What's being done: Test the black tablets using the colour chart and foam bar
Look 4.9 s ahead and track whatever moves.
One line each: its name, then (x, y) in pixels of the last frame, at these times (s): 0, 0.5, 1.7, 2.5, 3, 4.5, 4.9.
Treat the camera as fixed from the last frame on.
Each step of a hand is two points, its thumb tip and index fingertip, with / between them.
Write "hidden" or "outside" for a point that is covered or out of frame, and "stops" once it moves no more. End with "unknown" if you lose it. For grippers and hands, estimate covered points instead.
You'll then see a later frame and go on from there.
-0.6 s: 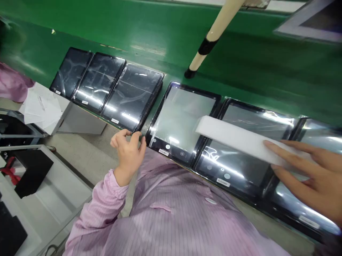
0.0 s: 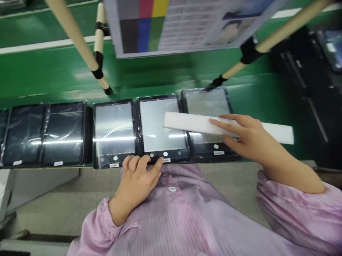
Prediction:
white foam bar: (229, 127) (260, 128) (314, 159) (317, 106) (281, 131) stops
black tablet: (115, 134) (115, 134) (115, 134) (115, 134) (115, 134) (119, 140) (141, 151)
left hand: (156, 169)/(163, 160) (170, 171)/(173, 164) (229, 159)/(232, 149) (180, 168)/(183, 159) (167, 167)/(169, 156) (92, 150)/(95, 141) (89, 176)/(80, 144)
right hand: (223, 132)/(208, 121) (244, 132)/(225, 119) (297, 158)/(293, 141) (292, 130)/(326, 117) (236, 139)/(243, 120) (244, 137)/(237, 117) (220, 190)/(209, 124)

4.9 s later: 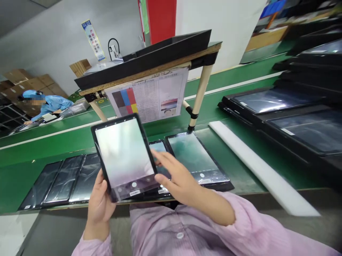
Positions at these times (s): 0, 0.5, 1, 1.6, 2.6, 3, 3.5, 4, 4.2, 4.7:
black tablet: (125, 157) (148, 149) (148, 148) (146, 150) (120, 176) (124, 174) (118, 178) stops
black tablet: (160, 160) (160, 160) (160, 160) (160, 160) (160, 160) (160, 168) (160, 174) (155, 166) (150, 154) (147, 150)
left hand: (107, 178)/(104, 166) (146, 186)/(119, 160) (154, 177)/(116, 163) (127, 176)/(118, 160) (103, 180)/(102, 174) (108, 184)/(107, 180) (144, 198)/(153, 197) (130, 194)/(130, 179) (128, 185)/(125, 171) (156, 183)/(118, 166)
right hand: (156, 175)/(150, 150) (176, 146)/(161, 146) (178, 148)/(162, 149) (179, 148)/(160, 144) (164, 138)/(162, 137) (155, 137)/(159, 137) (165, 136)/(165, 142) (180, 141)/(172, 119) (183, 137)/(165, 127) (175, 135)/(157, 134)

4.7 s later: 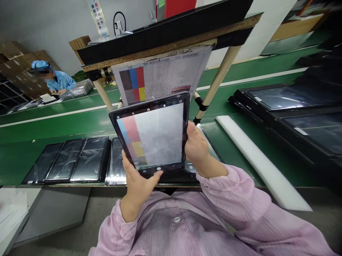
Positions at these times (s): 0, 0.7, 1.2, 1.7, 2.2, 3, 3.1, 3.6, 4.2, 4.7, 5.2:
black tablet: (153, 137) (154, 135) (154, 144) (161, 152) (160, 158) (162, 151) stops
black tablet: (206, 148) (206, 148) (206, 148) (206, 148) (196, 154) (215, 160) (218, 160) (164, 143) (155, 130) (154, 128) (153, 127)
left hand: (159, 169)/(121, 151) (163, 169)/(123, 152) (128, 158)/(125, 148) (134, 161)/(130, 153) (142, 153)/(142, 149) (186, 160)/(183, 150) (188, 163)/(179, 151) (145, 161)/(133, 146) (155, 163)/(122, 143) (158, 160)/(124, 143) (160, 161)/(124, 144)
right hand: (190, 120)/(166, 121) (192, 121)/(170, 119) (188, 130)/(178, 105) (184, 136)/(180, 113) (202, 130)/(200, 130) (225, 133)/(224, 125) (229, 131)/(229, 123) (209, 115)/(192, 104) (197, 106)/(183, 125) (197, 105)/(190, 124) (197, 105)/(190, 125)

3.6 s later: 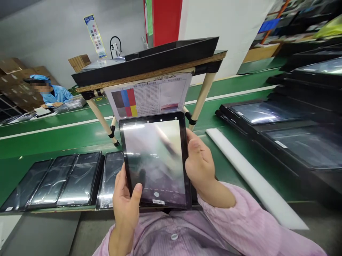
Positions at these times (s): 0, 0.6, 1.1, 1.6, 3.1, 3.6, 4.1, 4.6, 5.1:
black tablet: (155, 161) (146, 148) (145, 145) (144, 145) (197, 171) (201, 169) (196, 169) (190, 167) (190, 167)
left hand: (137, 180)/(124, 164) (146, 183)/(112, 163) (149, 179)/(114, 163) (152, 180)/(114, 164) (177, 164)/(169, 159) unknown
right hand: (191, 137)/(177, 124) (179, 130)/(170, 145) (179, 128)/(177, 142) (180, 128)/(178, 143) (222, 140)/(207, 137) (220, 137)/(212, 144) (217, 136)/(211, 146) (197, 165)/(190, 160) (193, 168)/(186, 159)

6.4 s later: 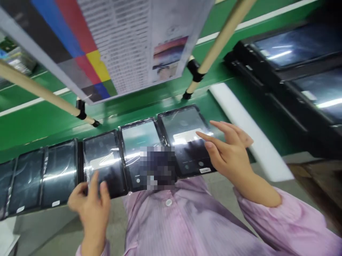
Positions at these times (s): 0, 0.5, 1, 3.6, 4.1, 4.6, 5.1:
black tablet: (59, 174) (59, 174) (58, 173) (201, 143) stops
black tablet: (26, 181) (26, 181) outside (147, 156) stops
black tablet: (5, 188) (5, 188) outside (99, 175) (100, 174) (96, 158) (96, 158)
left hand: (101, 183)/(95, 173) (62, 205)/(60, 204) (53, 197)/(61, 193) (88, 176)/(77, 163) (112, 133)/(111, 128) (148, 119)/(147, 111) (155, 119)/(153, 119)
right hand: (206, 142)/(195, 136) (222, 144)/(207, 138) (159, 163)/(152, 155) (210, 130)/(212, 114) (197, 117)/(202, 108) (198, 118)/(205, 104) (199, 118)/(206, 104)

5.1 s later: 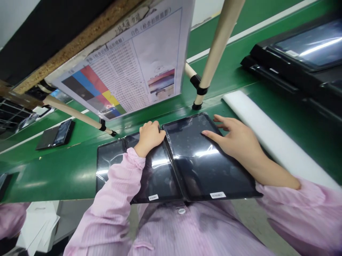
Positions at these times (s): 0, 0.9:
left hand: (160, 131)/(159, 131) (136, 210)/(138, 190)
right hand: (202, 130)/(212, 116) (231, 183)/(214, 173)

